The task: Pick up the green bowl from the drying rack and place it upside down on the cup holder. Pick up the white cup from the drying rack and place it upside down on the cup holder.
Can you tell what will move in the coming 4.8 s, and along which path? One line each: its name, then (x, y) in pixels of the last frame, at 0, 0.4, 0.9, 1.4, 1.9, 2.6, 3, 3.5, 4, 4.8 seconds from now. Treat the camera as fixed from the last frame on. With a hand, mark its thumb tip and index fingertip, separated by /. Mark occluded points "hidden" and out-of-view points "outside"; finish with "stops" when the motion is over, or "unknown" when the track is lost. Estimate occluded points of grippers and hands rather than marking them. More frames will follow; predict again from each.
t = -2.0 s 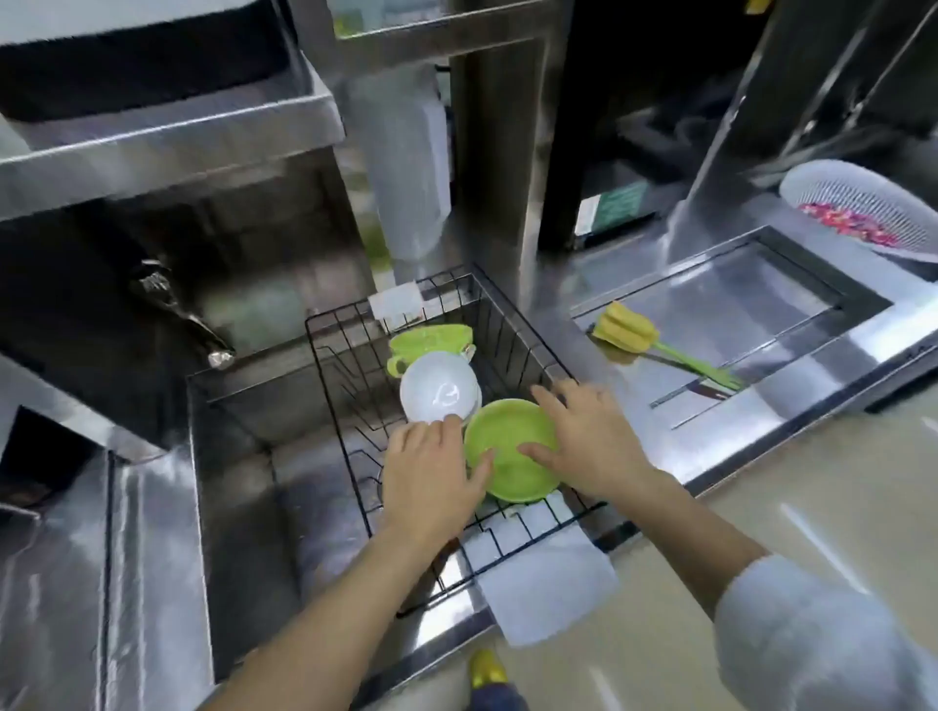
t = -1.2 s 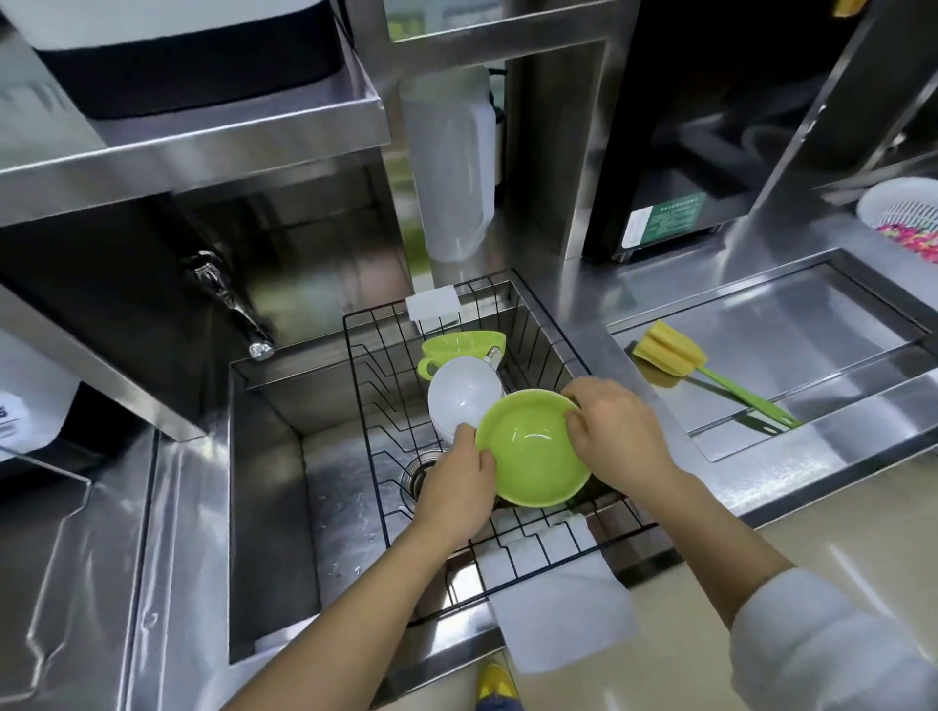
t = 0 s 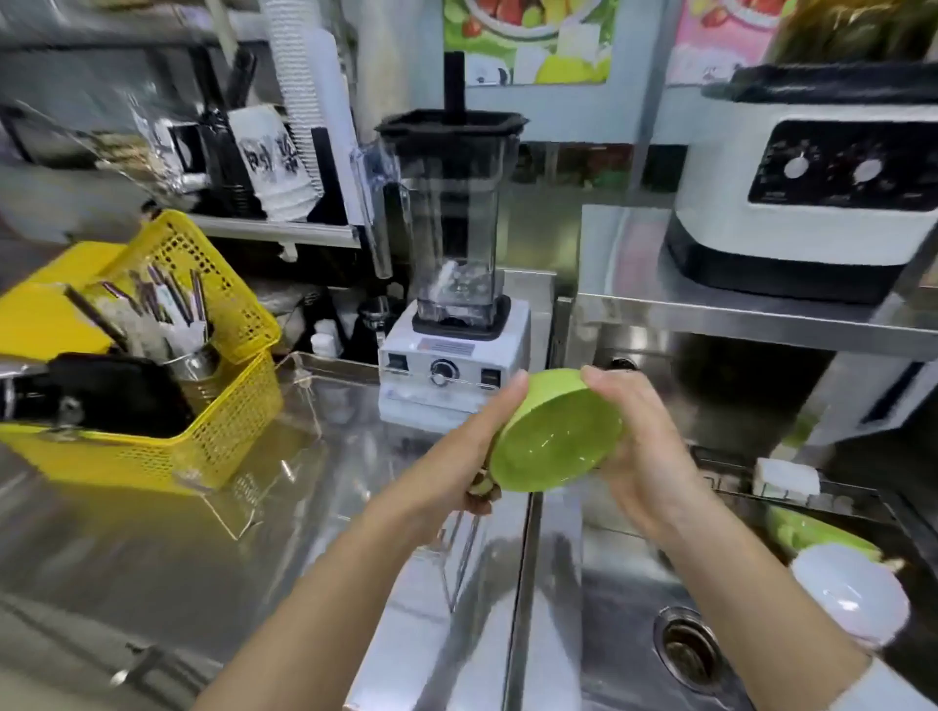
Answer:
green bowl with handle: (557, 431) (452, 395) (433, 428) (433, 423) (443, 419) stops
small white cup with gold handle: (849, 592) (849, 592) (849, 592) (849, 592) (849, 592) (849, 592) (853, 582) (870, 514) (727, 458) (315, 419)
left hand: (533, 376)/(543, 450) (425, 408)/(427, 387) (411, 465)/(426, 379) (418, 445)/(429, 371) (615, 436)/(608, 358) (910, 588)/(828, 534) (932, 586)/(860, 564) outside/(925, 553) (724, 436)/(746, 419) (293, 369)/(295, 348)
right hand: (582, 378)/(585, 387) (438, 421)/(443, 358) (421, 472)/(428, 370) (416, 466)/(433, 365) (575, 446)/(598, 355) (868, 596)/(931, 565) (830, 607)/(822, 583) (873, 587)/(903, 507) (708, 515)/(759, 419) (318, 474)/(288, 367)

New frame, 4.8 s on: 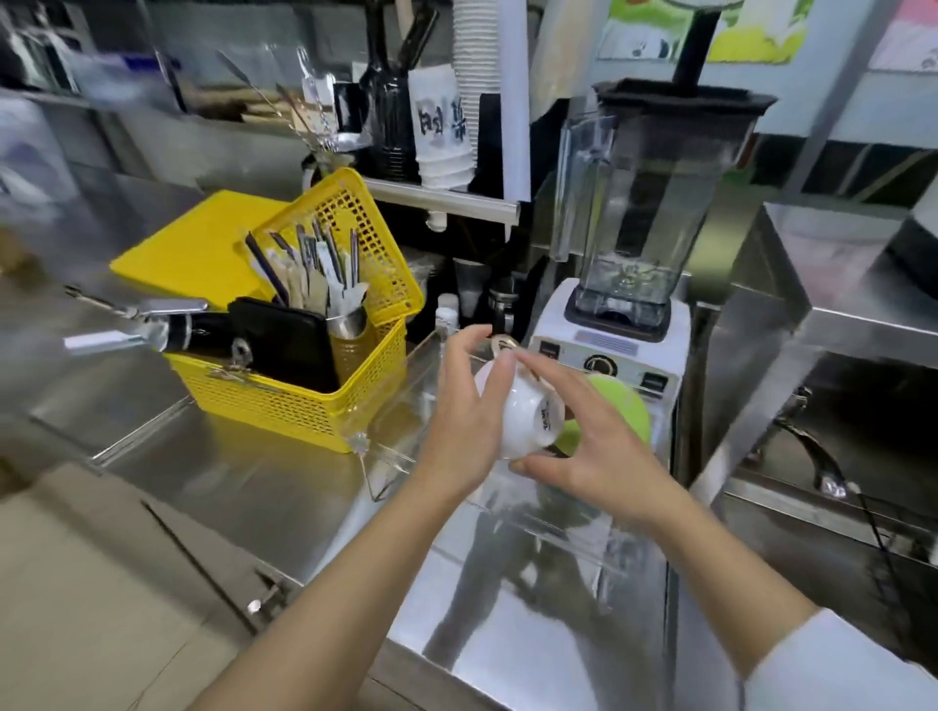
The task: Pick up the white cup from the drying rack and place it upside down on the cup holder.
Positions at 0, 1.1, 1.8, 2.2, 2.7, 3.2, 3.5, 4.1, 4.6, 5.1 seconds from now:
small white cup with gold handle: (519, 406) (451, 431) stops
large plain white cup: outside outside outside outside outside outside outside (618, 473) (589, 477) (594, 482)
left hand: (509, 351)/(502, 328) (504, 384)/(461, 346) outside outside outside outside outside (644, 523)/(585, 419) (605, 532)/(579, 454) (619, 541)/(582, 455)
right hand: (511, 463)/(510, 348) (501, 430)/(504, 338) outside outside outside outside outside (582, 509)/(588, 425) (581, 521)/(574, 424) (583, 520)/(591, 408)

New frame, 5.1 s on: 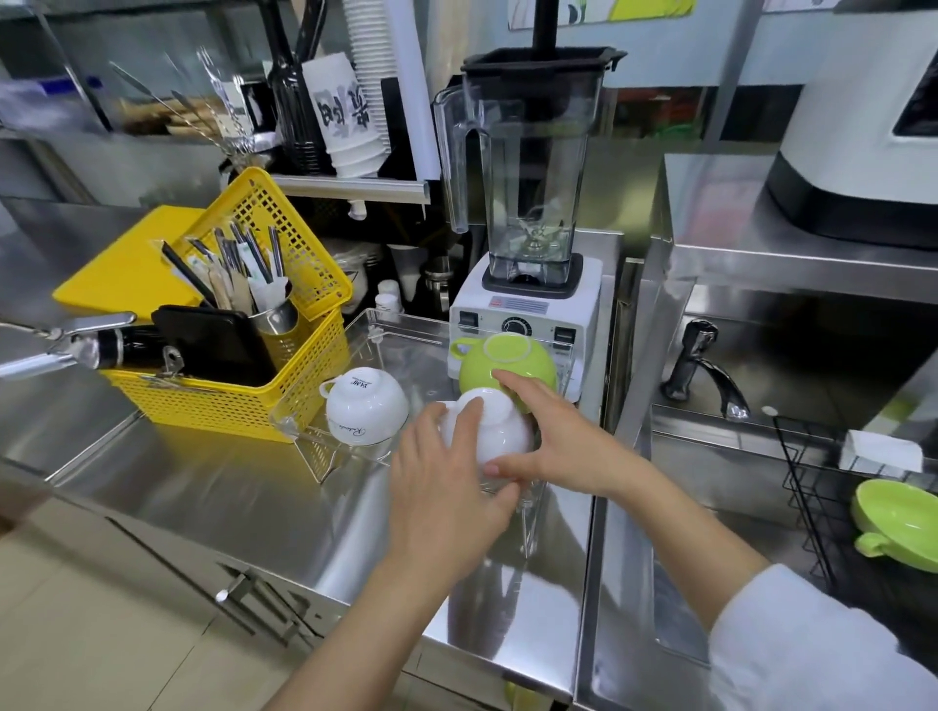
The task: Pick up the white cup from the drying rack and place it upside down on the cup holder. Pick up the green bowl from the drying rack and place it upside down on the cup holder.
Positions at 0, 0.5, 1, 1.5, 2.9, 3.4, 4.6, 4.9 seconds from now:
green bowl with handle: (897, 523) (897, 523) (907, 518) (889, 528) (684, 334) (412, 310) (387, 341) (376, 328)
left hand: (514, 477)/(478, 406) (729, 485)/(693, 401) (921, 528)/(879, 460) (919, 507)/(891, 504) (616, 333)/(609, 335) (383, 332)/(396, 270) (371, 368)/(382, 318) (405, 300)/(409, 272)
right hand: (480, 463)/(487, 364) (687, 455)/(713, 366) (917, 524)/outside outside (759, 383)/(694, 318) (429, 372)/(424, 259) (412, 387)/(397, 303) (448, 335)/(459, 289)

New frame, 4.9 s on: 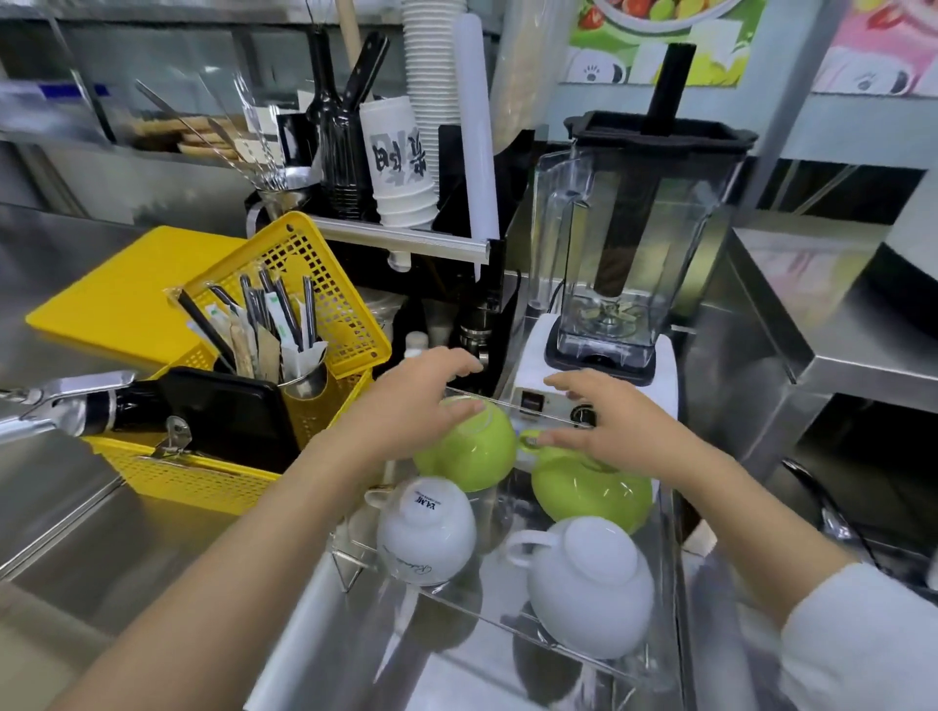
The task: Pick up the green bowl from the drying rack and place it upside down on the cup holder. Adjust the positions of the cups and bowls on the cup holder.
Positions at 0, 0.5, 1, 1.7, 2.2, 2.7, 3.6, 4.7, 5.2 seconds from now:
left hand: (486, 392)/(485, 354) (579, 485)/(589, 427) (523, 426)/(502, 373) (479, 451)/(445, 411) (602, 593)/(575, 507) (610, 630)/(605, 525) (436, 535)/(397, 466) (465, 524)/(394, 476) (464, 525)/(393, 482)
right hand: (532, 435)/(538, 374) (585, 492)/(588, 432) (577, 457)/(591, 391) (465, 454)/(467, 401) (577, 537)/(558, 467) (598, 613)/(578, 509) (426, 559)/(446, 495) (428, 572)/(433, 496) (422, 571)/(433, 497)

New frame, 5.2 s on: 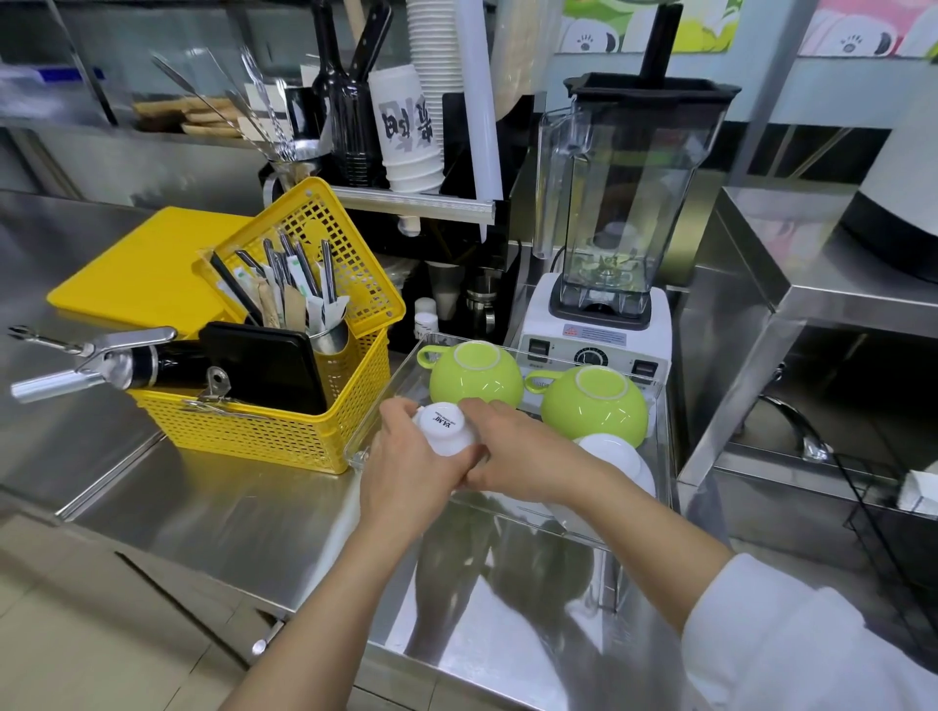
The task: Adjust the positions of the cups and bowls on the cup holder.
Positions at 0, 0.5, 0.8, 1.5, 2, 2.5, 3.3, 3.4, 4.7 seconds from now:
green bowl with handle: (595, 408) (595, 408) (595, 408) (595, 408) (595, 408) (579, 405) (606, 374) (609, 374) (626, 358)
small white cup with gold handle: (446, 434) (454, 454) (454, 440) (436, 442) stops
left hand: (486, 440)/(421, 409) (473, 486)/(448, 418) (485, 462)/(456, 405) (444, 457)/(447, 393) (465, 387)/(453, 348) (534, 376)/(540, 365) (582, 340)/(590, 347) (578, 337)/(599, 344) (599, 354)/(603, 347)
right hand: (451, 480)/(456, 422) (478, 493)/(439, 391) (451, 492)/(465, 405) (456, 454)/(476, 422) (525, 386)/(536, 365) (563, 434)/(575, 359) (585, 367)/(590, 350) (591, 341)/(596, 352) (621, 365)/(656, 371)

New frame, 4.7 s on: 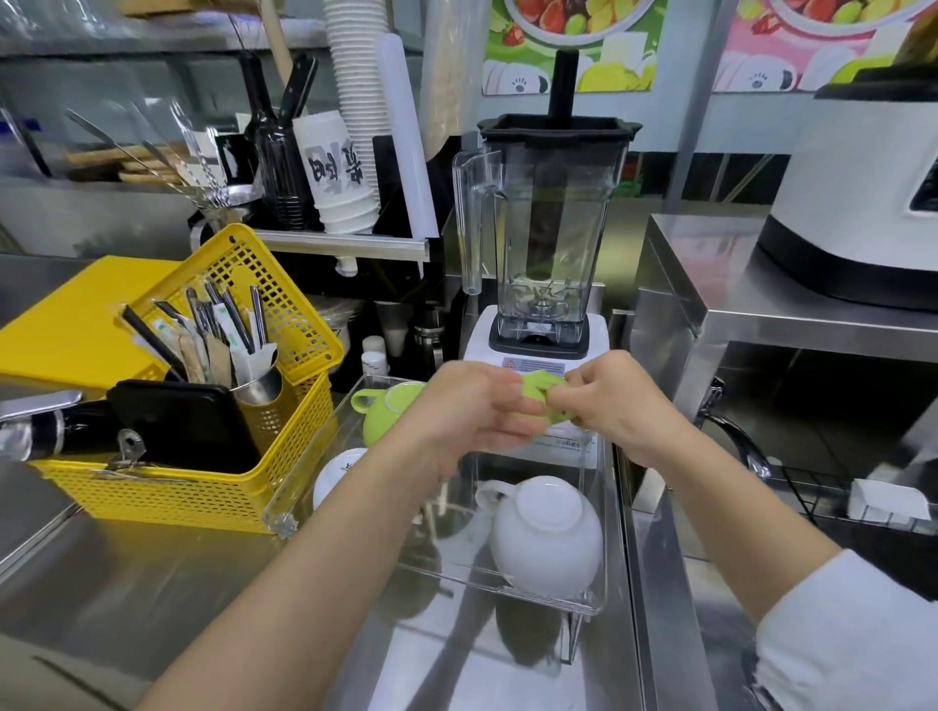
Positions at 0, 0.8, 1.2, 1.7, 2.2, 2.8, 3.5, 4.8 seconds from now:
green bowl with handle: (542, 396) (524, 441) (513, 438) stops
large plain white cup: (545, 534) (545, 534) (543, 530) (525, 508) (516, 461) (522, 513) (519, 528) (519, 528)
green bowl with handle: (394, 412) (394, 412) (394, 412) (394, 412) (394, 412) (394, 412) (422, 422) (385, 333)
left hand: (522, 391)/(528, 383) (549, 454)/(534, 412) (561, 538)/(544, 484) (557, 495)/(527, 488) (549, 462)/(556, 467) (573, 539)/(527, 474) (460, 423)/(445, 389) (395, 311)/(343, 269)
right hand: (550, 399)/(581, 405) (551, 470)/(552, 434) (545, 585)/(530, 494) (553, 550)/(514, 441) (543, 512)/(568, 519) (573, 524)/(608, 533) (541, 466)/(549, 448) (408, 383)/(375, 285)

